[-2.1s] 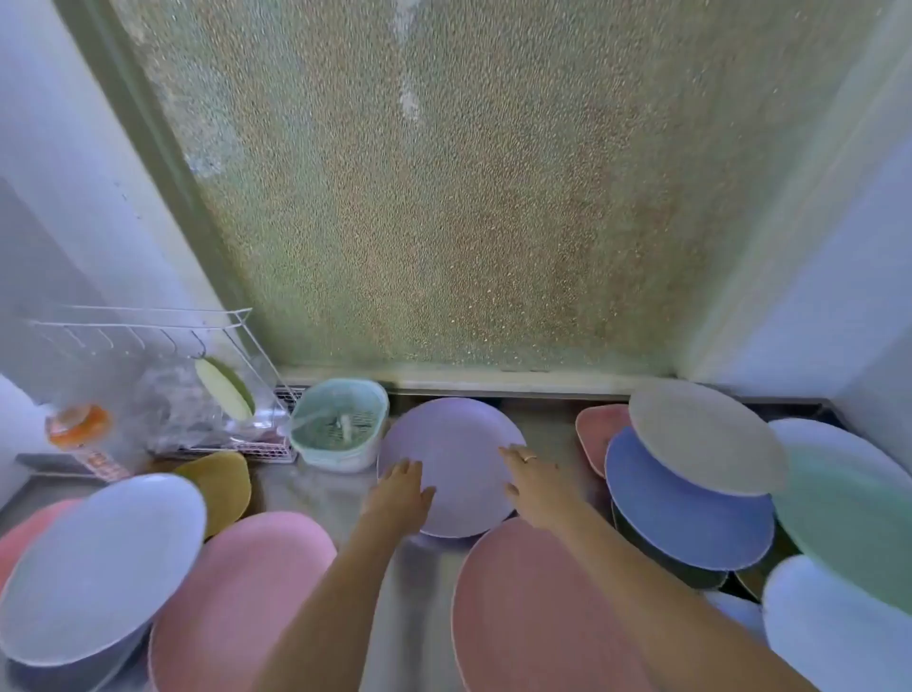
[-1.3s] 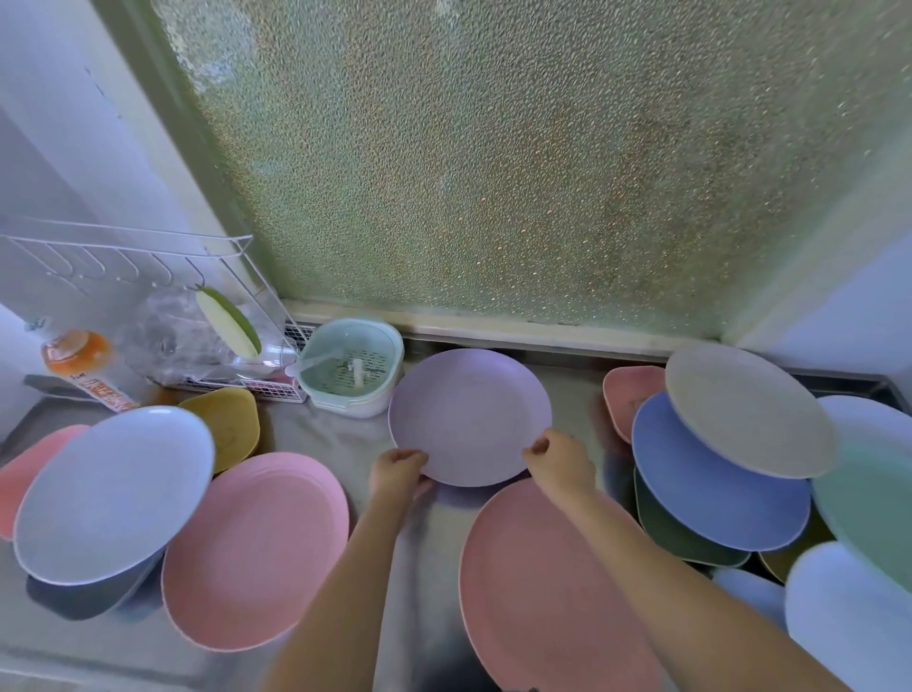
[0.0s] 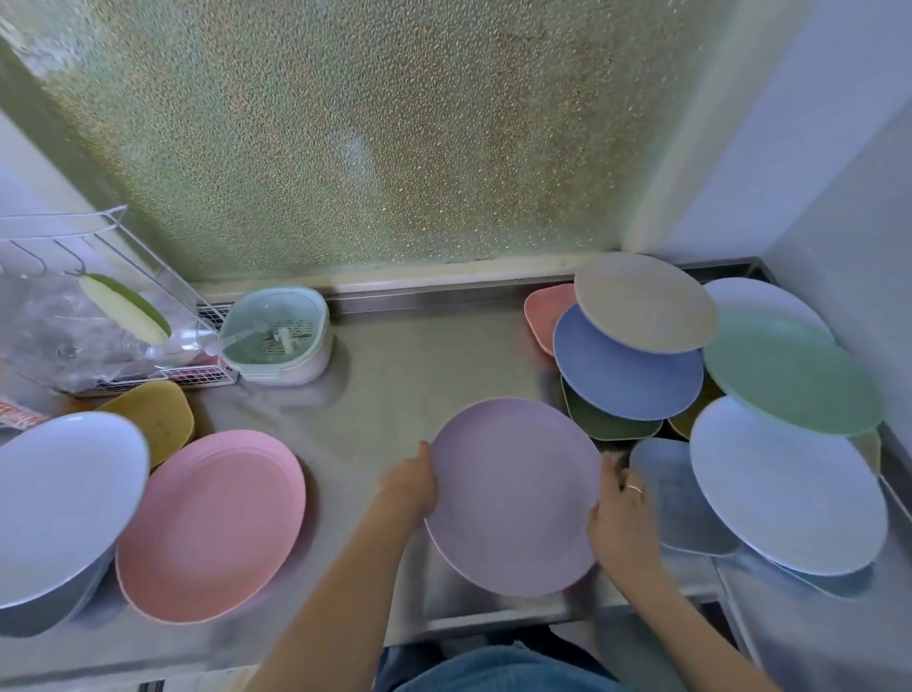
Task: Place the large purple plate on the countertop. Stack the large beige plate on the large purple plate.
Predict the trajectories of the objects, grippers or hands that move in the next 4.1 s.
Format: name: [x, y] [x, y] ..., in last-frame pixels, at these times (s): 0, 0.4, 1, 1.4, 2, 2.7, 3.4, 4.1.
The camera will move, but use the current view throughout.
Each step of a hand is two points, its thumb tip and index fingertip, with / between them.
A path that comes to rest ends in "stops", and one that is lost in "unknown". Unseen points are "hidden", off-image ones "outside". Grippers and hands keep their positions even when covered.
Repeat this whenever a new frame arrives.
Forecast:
large purple plate: [513, 495] [483, 483] [457, 451] [461, 436] [466, 436] [466, 436] hidden hidden
large beige plate: [646, 302] [646, 302] [646, 302] [646, 302] [642, 299] [586, 293] [463, 427] [465, 428]
left hand: [430, 471]/[419, 445] [397, 471]/[388, 447] [377, 454]/[369, 441] [380, 433]/[382, 424] [379, 438]/[381, 429] [384, 438]/[376, 427] [370, 424]/[376, 418] [380, 427]/[390, 382]

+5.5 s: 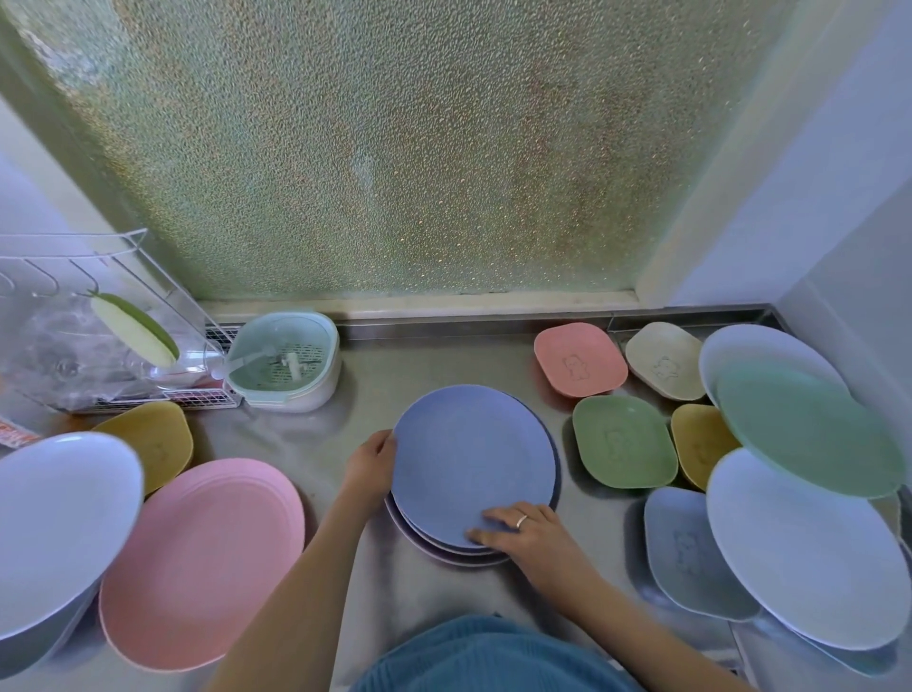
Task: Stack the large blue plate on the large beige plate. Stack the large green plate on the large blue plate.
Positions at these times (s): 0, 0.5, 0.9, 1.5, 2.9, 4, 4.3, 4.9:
large blue plate: [473, 465] [474, 473] [487, 484] [487, 484] [487, 484] hidden hidden hidden
large green plate: [811, 428] [811, 428] [811, 428] [811, 428] [520, 431] [473, 468] [447, 477] [424, 491]
left hand: [393, 438]/[404, 443] [391, 450]/[408, 436] [384, 449]/[389, 452] [523, 426]/[533, 413] [442, 421]/[451, 418] [384, 475]/[400, 467] [354, 496]/[369, 486] [225, 552]/[232, 535]
right hand: [505, 566]/[471, 550] [494, 579]/[471, 556] [492, 542]/[468, 526] [723, 472]/[719, 443] [588, 434]/[597, 415] [549, 474]/[553, 434] [524, 472]/[522, 430] [396, 538]/[360, 505]

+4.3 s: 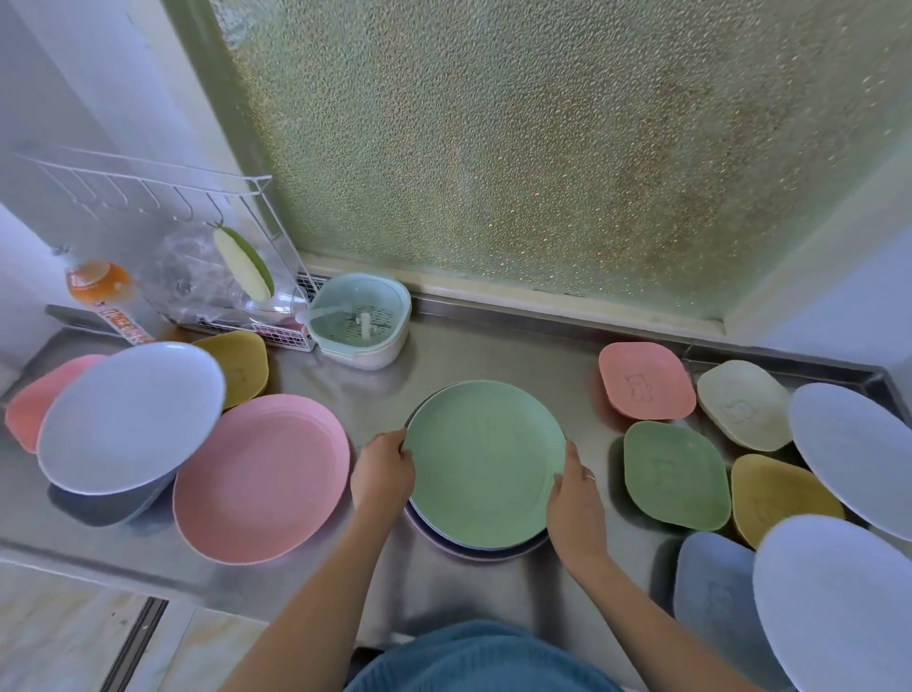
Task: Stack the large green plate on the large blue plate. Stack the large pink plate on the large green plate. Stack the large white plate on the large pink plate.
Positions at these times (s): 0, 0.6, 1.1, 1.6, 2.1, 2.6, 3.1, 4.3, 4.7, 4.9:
large green plate: [486, 462] [462, 469] [462, 469] [462, 469] [462, 469] hidden hidden hidden hidden hidden
large pink plate: [261, 478] [261, 478] [258, 477] [281, 464] [417, 450] [453, 465] stops
large white plate: [131, 418] [131, 418] [131, 418] [131, 418] [131, 418] [131, 418] [131, 418] [156, 415] [239, 440] [322, 435]
left hand: [397, 456]/[411, 451] [279, 474]/[286, 462] [167, 500]/[159, 498] [218, 496]/[202, 518] [339, 448]/[325, 476] [374, 463]/[366, 492] [358, 451]/[354, 475] [79, 481]/[86, 478] [113, 446]/[131, 471] [217, 419]/[231, 444]
right hand: [562, 478]/[569, 436] [427, 505]/[401, 466] [328, 488]/[330, 449] [356, 466]/[342, 410] [500, 484]/[514, 425] [532, 493]/[544, 446] [523, 491]/[526, 436] [197, 441]/[198, 433] [302, 430]/[296, 432] [381, 438]/[373, 436]

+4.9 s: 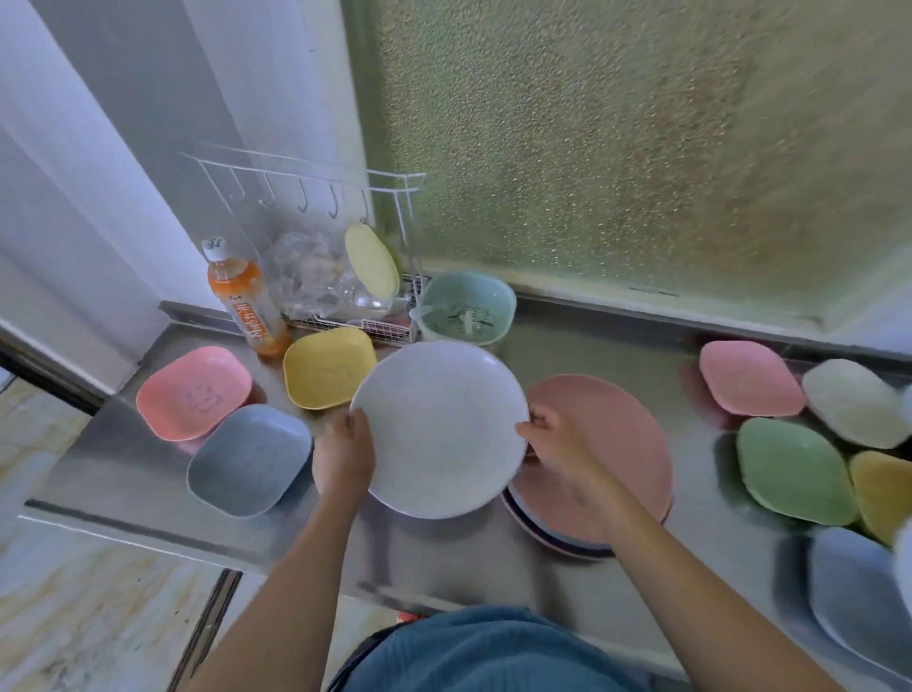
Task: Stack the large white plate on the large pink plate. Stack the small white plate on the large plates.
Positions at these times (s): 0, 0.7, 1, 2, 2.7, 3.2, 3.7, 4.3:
large white plate: [439, 428] [572, 458] [569, 460] [627, 469] [627, 469] [627, 469] [627, 469] hidden
large white plate: [903, 564] [903, 564] [903, 564] [903, 564] [903, 564] outside [859, 470] [675, 471]
left hand: [353, 409]/[364, 434] [512, 420]/[498, 448] [510, 420]/[494, 449] [549, 439]/[552, 457] [607, 409]/[602, 389] [594, 414]/[606, 390] [591, 415]/[605, 393] [603, 413]/[632, 414]
right hand: [518, 430]/[508, 428] [675, 462]/[669, 442] [672, 454]/[668, 434] [730, 500]/[721, 489] [871, 590]/outside [903, 630]/outside [850, 524]/[829, 473] [649, 549]/[629, 514]

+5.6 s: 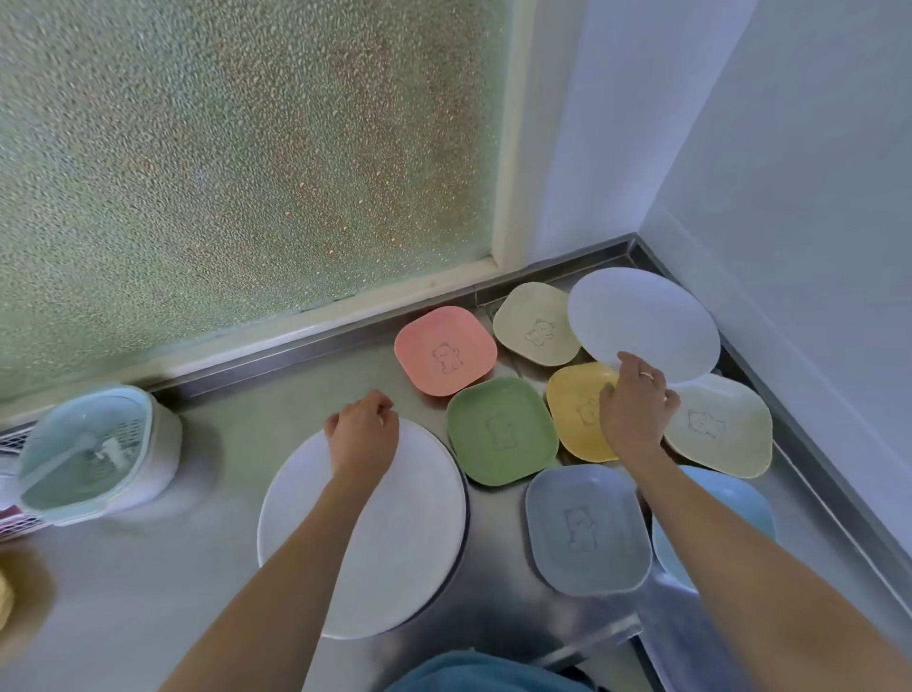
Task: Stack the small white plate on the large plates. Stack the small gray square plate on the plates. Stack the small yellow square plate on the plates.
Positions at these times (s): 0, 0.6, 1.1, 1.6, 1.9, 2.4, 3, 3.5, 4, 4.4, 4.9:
small white plate: [644, 324] [634, 323] [392, 417] [354, 501] [367, 528] [361, 535] [257, 587] [134, 659] outside stops
left hand: [376, 411]/[386, 405] [380, 403]/[388, 411] [297, 395]/[314, 410] [264, 496]/[263, 458] [264, 515]/[262, 473] [272, 530]/[270, 485] [173, 604]/[166, 562] [54, 685]/[52, 639] outside outside outside
right hand: [618, 388]/[623, 359] [629, 363]/[612, 333] [419, 489]/[381, 473] [417, 524]/[401, 499] [449, 502]/[461, 458] [453, 501]/[461, 453] [358, 514]/[356, 467] [266, 555]/[263, 505] [98, 634]/[69, 589] outside outside

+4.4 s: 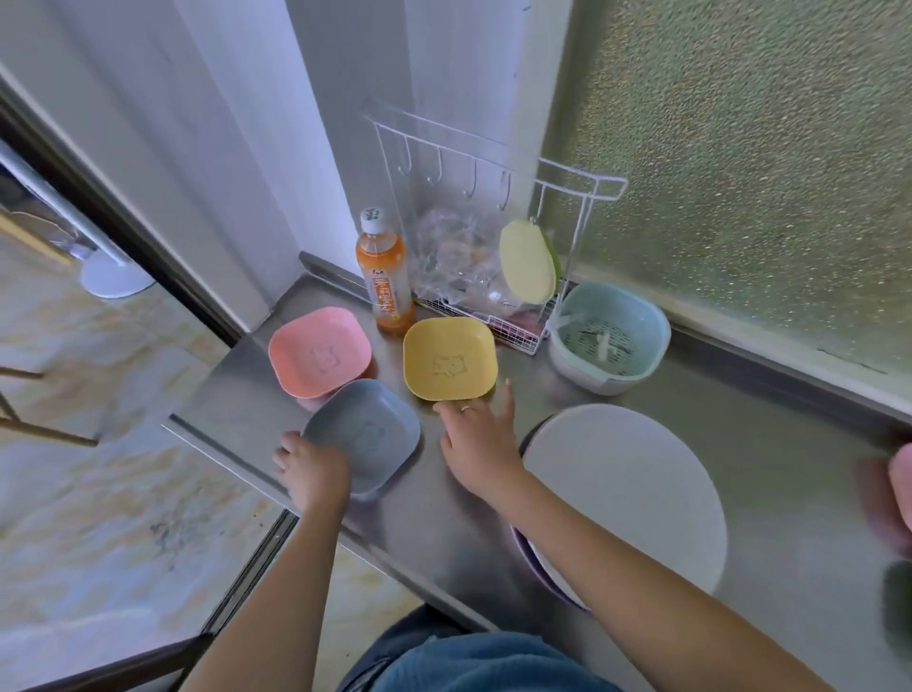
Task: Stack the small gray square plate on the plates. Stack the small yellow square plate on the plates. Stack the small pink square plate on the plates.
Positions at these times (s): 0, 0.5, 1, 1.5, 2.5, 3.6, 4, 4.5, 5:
small gray square plate: [363, 437] [374, 425] [554, 434] [619, 494] [615, 502] [615, 502] hidden hidden hidden
small yellow square plate: [450, 358] [450, 358] [450, 358] [450, 358] [449, 361] [630, 439] [628, 497] stops
left hand: [320, 460]/[301, 445] [317, 445]/[315, 414] [507, 388]/[484, 430] [581, 445]/[553, 465] [414, 388]/[403, 359] [583, 410]/[580, 405] [578, 460]/[583, 415] [548, 417]/[555, 411] [345, 413]/[331, 380]
right hand: [450, 423]/[440, 406] [430, 406]/[425, 389] [607, 395]/[598, 388] [686, 466]/[672, 450] [493, 386]/[485, 361] [690, 449]/[702, 410] [689, 494]/[693, 450] [666, 486]/[689, 441] [427, 417]/[410, 388]

